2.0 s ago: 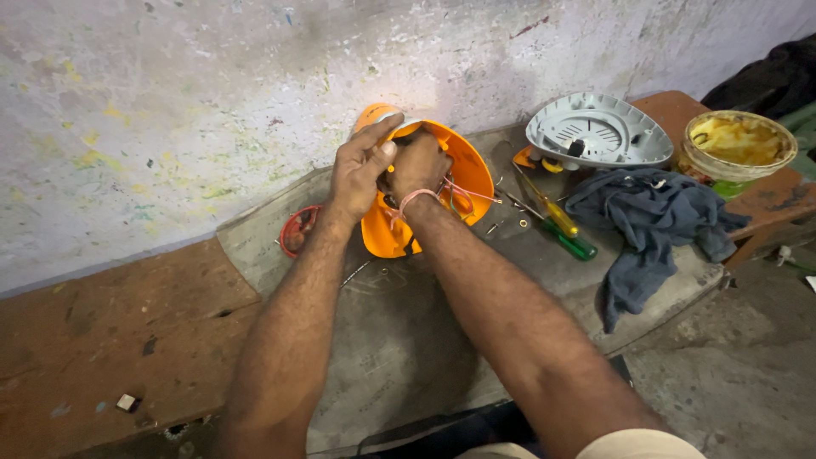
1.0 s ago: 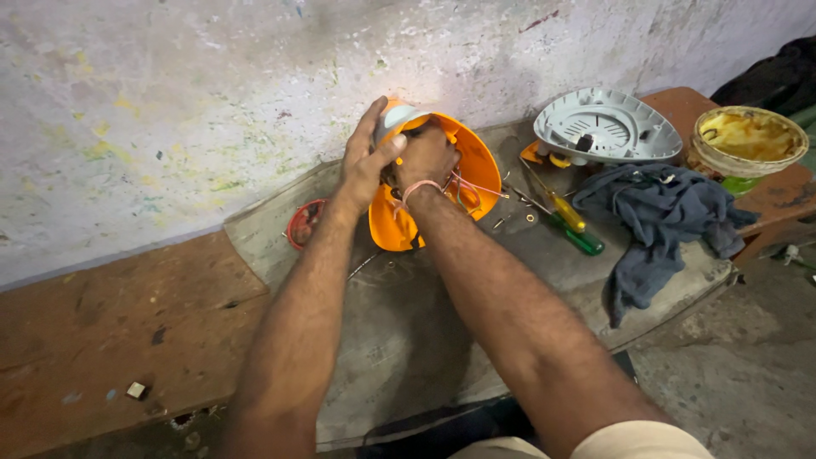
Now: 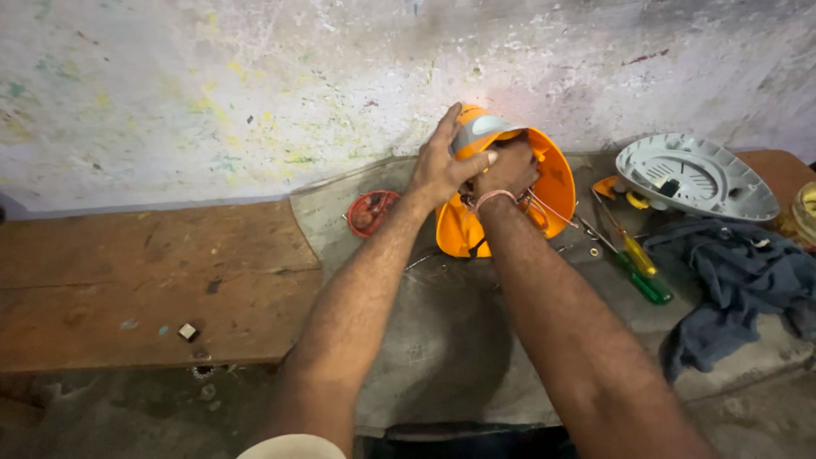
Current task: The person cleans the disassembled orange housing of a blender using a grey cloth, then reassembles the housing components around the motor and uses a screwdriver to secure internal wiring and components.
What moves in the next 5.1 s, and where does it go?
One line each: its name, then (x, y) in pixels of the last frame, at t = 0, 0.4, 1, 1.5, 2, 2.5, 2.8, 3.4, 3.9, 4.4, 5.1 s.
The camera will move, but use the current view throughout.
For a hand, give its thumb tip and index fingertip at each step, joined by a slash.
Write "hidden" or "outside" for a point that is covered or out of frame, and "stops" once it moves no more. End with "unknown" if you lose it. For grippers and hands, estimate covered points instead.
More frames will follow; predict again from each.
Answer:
left hand: (489, 159)/(455, 104) (490, 160)/(458, 106) (487, 160)/(460, 106) (489, 161)/(464, 107) (495, 164)/(470, 110) (484, 187)/(452, 141) (470, 213)/(447, 172) (456, 212)/(441, 173) (466, 213)/(438, 166) (464, 207)/(440, 163) (464, 195)/(457, 161)
right hand: (479, 137)/(500, 138) (481, 137)/(499, 139) (484, 154)/(490, 144) (548, 243)/(596, 204) (541, 238)/(573, 212) (539, 239)/(569, 210) (536, 240)/(564, 212) (538, 238)/(568, 199) (541, 241)/(573, 210) stops

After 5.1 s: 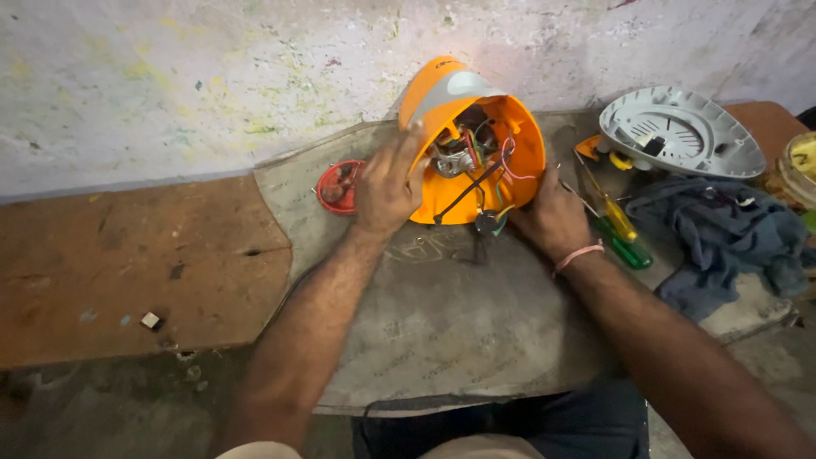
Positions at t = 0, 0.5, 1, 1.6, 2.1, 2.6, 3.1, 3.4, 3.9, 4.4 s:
yellow-handled screwdriver: (609, 207) (609, 207) (609, 207) (614, 204) (575, 215) (500, 163) (500, 162) (501, 161) (499, 153) (505, 141)
right hand: (507, 208)/(545, 172) (504, 211)/(551, 167) (585, 232)/(611, 208) (614, 222)/(630, 217) (585, 249)/(589, 241) (504, 189)/(505, 177) (503, 188)/(506, 176) (505, 191)/(505, 181) (503, 176)/(513, 152) (505, 163)/(521, 142)

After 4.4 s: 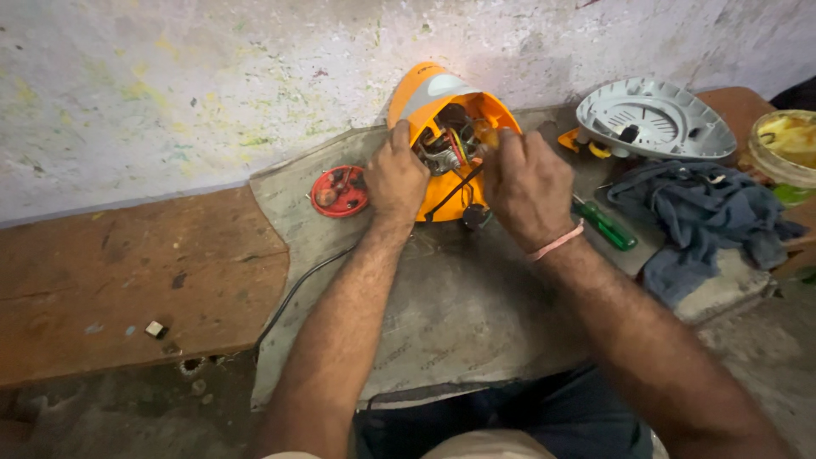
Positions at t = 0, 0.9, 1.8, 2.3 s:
right hand: (487, 153)/(500, 133) (486, 158)/(494, 132) (481, 171)/(484, 145) (480, 162)/(489, 146)

